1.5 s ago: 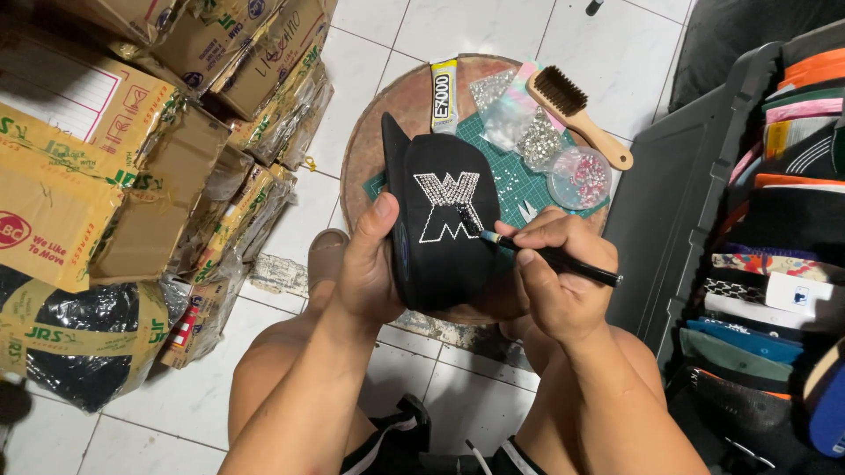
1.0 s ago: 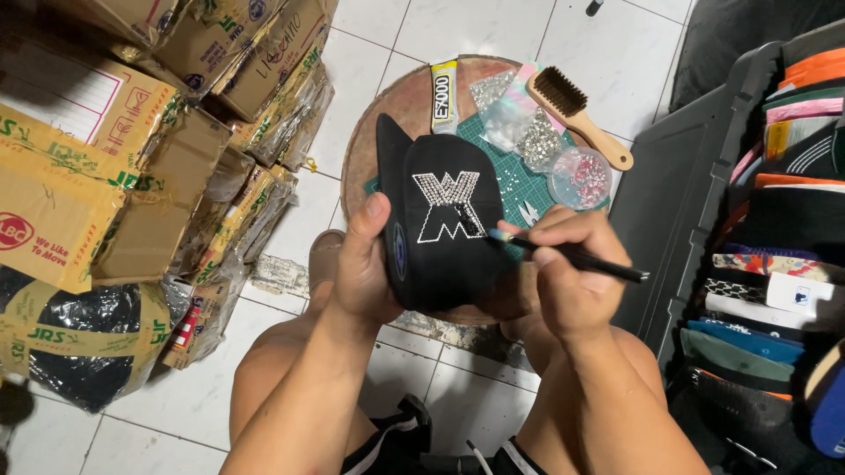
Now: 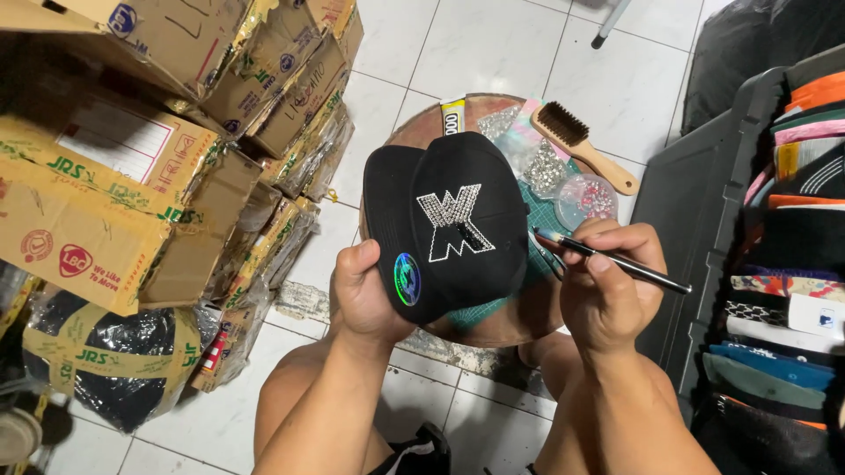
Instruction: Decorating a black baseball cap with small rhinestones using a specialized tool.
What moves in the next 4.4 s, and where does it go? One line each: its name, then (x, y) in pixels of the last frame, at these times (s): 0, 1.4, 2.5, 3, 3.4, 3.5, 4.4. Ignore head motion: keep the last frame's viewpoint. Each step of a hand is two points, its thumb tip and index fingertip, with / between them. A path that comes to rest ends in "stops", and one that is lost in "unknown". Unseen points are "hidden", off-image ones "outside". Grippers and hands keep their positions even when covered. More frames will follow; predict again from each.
black baseball cap with rhinestone logo: (446, 227) (379, 203) (383, 202) (385, 201) (392, 204) stops
black rhinestone picker pen with blue tip: (613, 261) (581, 211) (554, 207) (567, 200) (574, 201) (564, 203) (553, 207)
left hand: (361, 229)/(410, 188) (296, 206)/(328, 168) (315, 205)/(345, 172) (323, 206)/(352, 173) (338, 212)/(370, 180) stops
right hand: (593, 261)/(593, 248) (560, 209)/(562, 201) (538, 209)/(536, 206) (551, 193)/(550, 194) (558, 196)/(559, 195) (549, 202)/(549, 197) (536, 210)/(533, 207)

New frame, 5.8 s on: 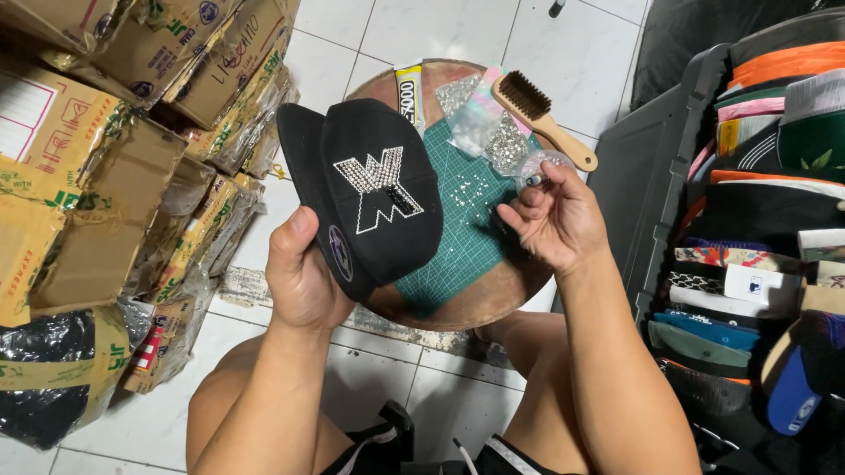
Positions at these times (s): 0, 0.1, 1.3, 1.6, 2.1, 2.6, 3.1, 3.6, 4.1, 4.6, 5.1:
black baseball cap with rhinestone logo: (364, 195) (364, 194) (400, 220) (399, 219) (403, 219) (405, 219) (404, 220) (404, 219) (395, 217) (357, 201) (356, 200)
black rhinestone picker pen with blue tip: (533, 185) (533, 184) (511, 235) (506, 236) (507, 237) (509, 240) (515, 236) (508, 241) (625, 186) (539, 178) (523, 184)
left hand: (307, 209)/(353, 168) (308, 208)/(353, 166) (365, 201)/(396, 166) (362, 198)/(388, 159) (363, 201)/(385, 160) (363, 203)/(388, 158) (358, 204)/(386, 161) (361, 201)/(391, 160) (328, 200)/(383, 166) (286, 182)/(335, 154) (291, 188)/(337, 157)
right hand: (549, 161)/(543, 184) (548, 161)/(544, 186) (484, 228)/(484, 222) (479, 229)/(477, 226) (482, 229)/(482, 227) (480, 233)/(479, 232) (489, 229)/(487, 225) (478, 234)/(479, 231) (616, 181)/(615, 172) (516, 179)/(516, 172) (501, 187)/(500, 181)

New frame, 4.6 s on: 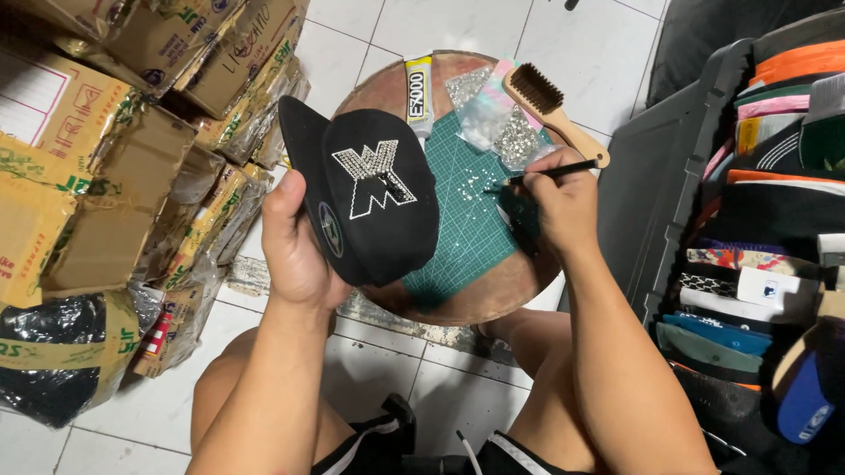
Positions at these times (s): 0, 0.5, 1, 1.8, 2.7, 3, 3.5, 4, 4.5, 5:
black baseball cap with rhinestone logo: (364, 191) (364, 190) (370, 192) (408, 212) (414, 213) (416, 214) (416, 211) (417, 211) (414, 212) (359, 189)
black rhinestone picker pen with blue tip: (551, 173) (534, 179) (530, 180) (542, 197) (519, 223) (517, 224) (521, 225) (520, 226) (634, 182) (592, 158)
left hand: (294, 170)/(343, 143) (298, 176)/(345, 146) (306, 179)/(356, 151) (364, 181)/(405, 158) (379, 178)/(406, 155) (381, 180)/(408, 156) (379, 183)/(406, 152) (379, 186)/(407, 155) (345, 188)/(399, 156) (280, 168)/(333, 138)
right hand: (527, 174)/(528, 166) (512, 182)/(510, 176) (510, 182)/(507, 177) (529, 199)/(525, 196) (492, 218)/(500, 216) (488, 217)/(495, 218) (493, 220)/(501, 219) (492, 221)/(498, 220) (633, 176)/(627, 181) (571, 149)/(577, 151)

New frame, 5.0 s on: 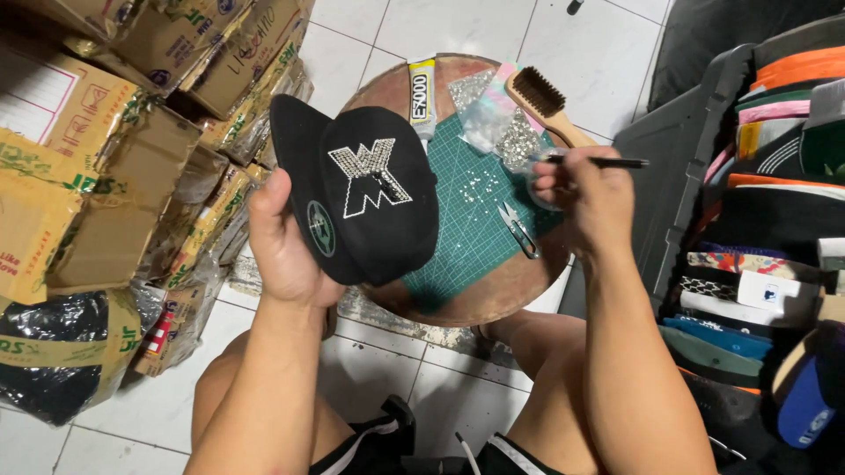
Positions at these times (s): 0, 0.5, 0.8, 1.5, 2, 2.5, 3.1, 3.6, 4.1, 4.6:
black baseball cap with rhinestone logo: (359, 189) (353, 185) (358, 187) (368, 189) (368, 190) (369, 190) (371, 191) (373, 193) (384, 200) (383, 199)
black rhinestone picker pen with blue tip: (590, 161) (527, 185) (540, 177) (526, 180) (518, 186) (515, 187) (513, 189) (547, 169) (544, 182) (546, 184)
left hand: (282, 167)/(334, 139) (285, 168)/(330, 140) (297, 177)/(340, 147) (309, 179)/(358, 153) (311, 181)/(357, 154) (313, 181)/(357, 150) (318, 190)/(357, 149) (319, 189)/(359, 151) (330, 186)/(362, 135) (335, 185)/(360, 128)
right hand: (569, 151)/(576, 153) (509, 191)/(508, 181) (525, 179)/(526, 173) (506, 180)/(507, 175) (496, 188)/(498, 181) (495, 188)/(496, 184) (492, 190)/(493, 185) (538, 162)/(537, 169) (560, 166)/(546, 183) (553, 169)/(542, 185)

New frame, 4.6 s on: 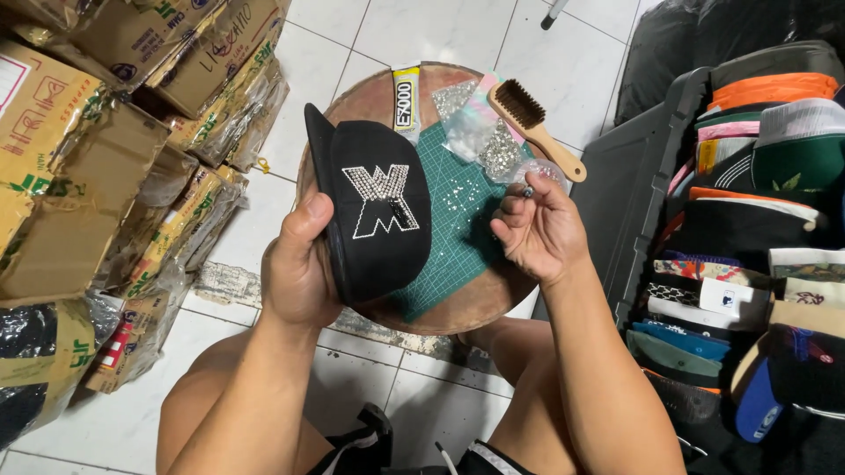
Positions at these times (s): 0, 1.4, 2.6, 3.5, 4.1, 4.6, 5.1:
black baseball cap with rhinestone logo: (371, 206) (398, 218) (366, 208) stops
black rhinestone picker pen with blue tip: (526, 193) (514, 227) (519, 182) (542, 178) (528, 148) (526, 167) (495, 175)
left hand: (322, 190)/(347, 134) (373, 201)/(387, 153) (329, 194)/(354, 151) (327, 199)/(350, 154) (322, 189)/(346, 144) (321, 189)/(348, 141) (324, 194)/(349, 149)
right hand: (532, 178)/(522, 193) (485, 227)/(487, 219) (488, 190)/(501, 179) (516, 169)/(519, 172) (534, 143)/(503, 163) (498, 163)/(495, 162) (468, 177)/(470, 173)

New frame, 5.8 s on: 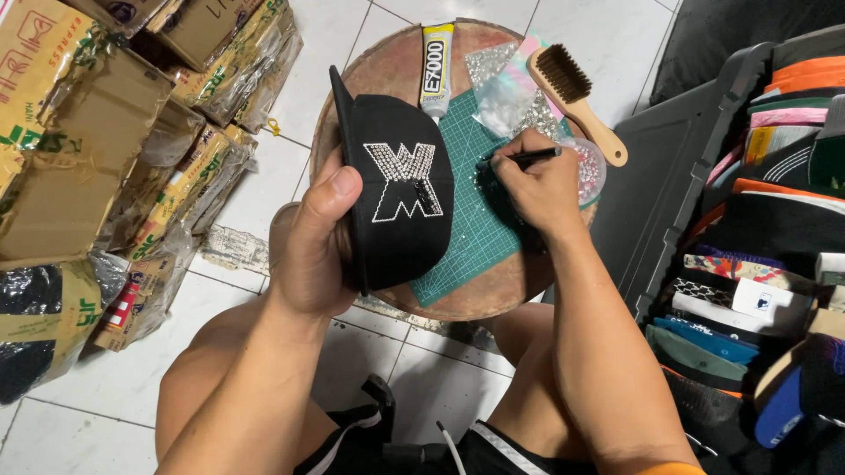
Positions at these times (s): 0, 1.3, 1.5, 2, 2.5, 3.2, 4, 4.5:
black baseball cap with rhinestone logo: (396, 186) (418, 212) (417, 210) (419, 207) (418, 207) (423, 196) (421, 197) (407, 191)
black rhinestone picker pen with blue tip: (524, 157) (546, 211) (537, 219) (524, 226) (530, 222) (542, 239) (546, 234) (646, 189)
left hand: (351, 169)/(378, 115) (393, 168)/(428, 144) (393, 167)/(421, 136) (396, 171)/(411, 132) (394, 167)/(412, 130) (372, 189)/(402, 132) (382, 191)/(412, 125) (343, 172)/(392, 126)
right hand: (496, 159)/(498, 157) (513, 208)/(518, 201) (494, 213)/(500, 209) (482, 214)/(490, 214) (492, 211)/(496, 210) (498, 232)/(507, 228) (504, 225)/(507, 222) (622, 174)/(623, 173)

